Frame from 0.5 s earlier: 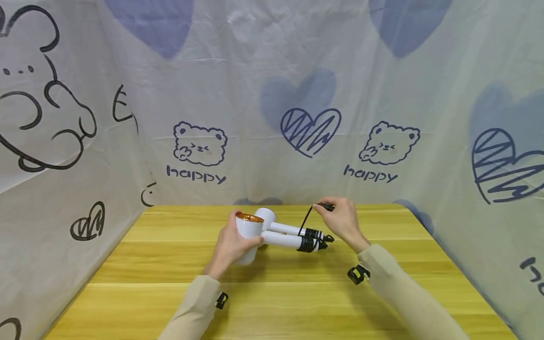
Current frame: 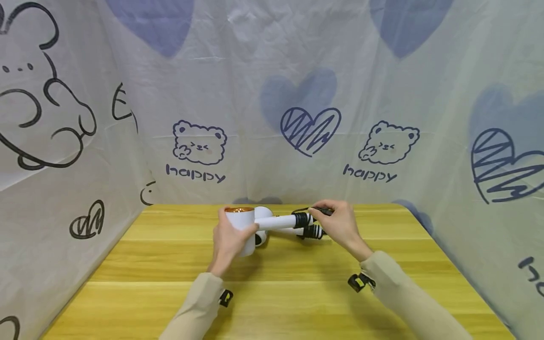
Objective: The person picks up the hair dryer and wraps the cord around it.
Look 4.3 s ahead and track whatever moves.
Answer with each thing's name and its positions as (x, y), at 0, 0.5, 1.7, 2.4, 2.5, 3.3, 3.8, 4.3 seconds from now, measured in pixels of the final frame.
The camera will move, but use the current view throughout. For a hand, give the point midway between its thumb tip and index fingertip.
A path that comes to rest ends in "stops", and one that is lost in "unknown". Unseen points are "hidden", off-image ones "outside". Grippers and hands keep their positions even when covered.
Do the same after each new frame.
white hair dryer with black cord: (261, 224) (254, 210) (262, 240) (246, 248) (245, 249) (233, 254) (231, 251) (231, 250)
left hand: (244, 214) (236, 204) (250, 223) (236, 231) (235, 233) (222, 238) (223, 233) (224, 228)
right hand: (305, 208) (298, 223) (299, 235) (275, 240) (273, 242) (260, 247) (256, 251) (258, 251)

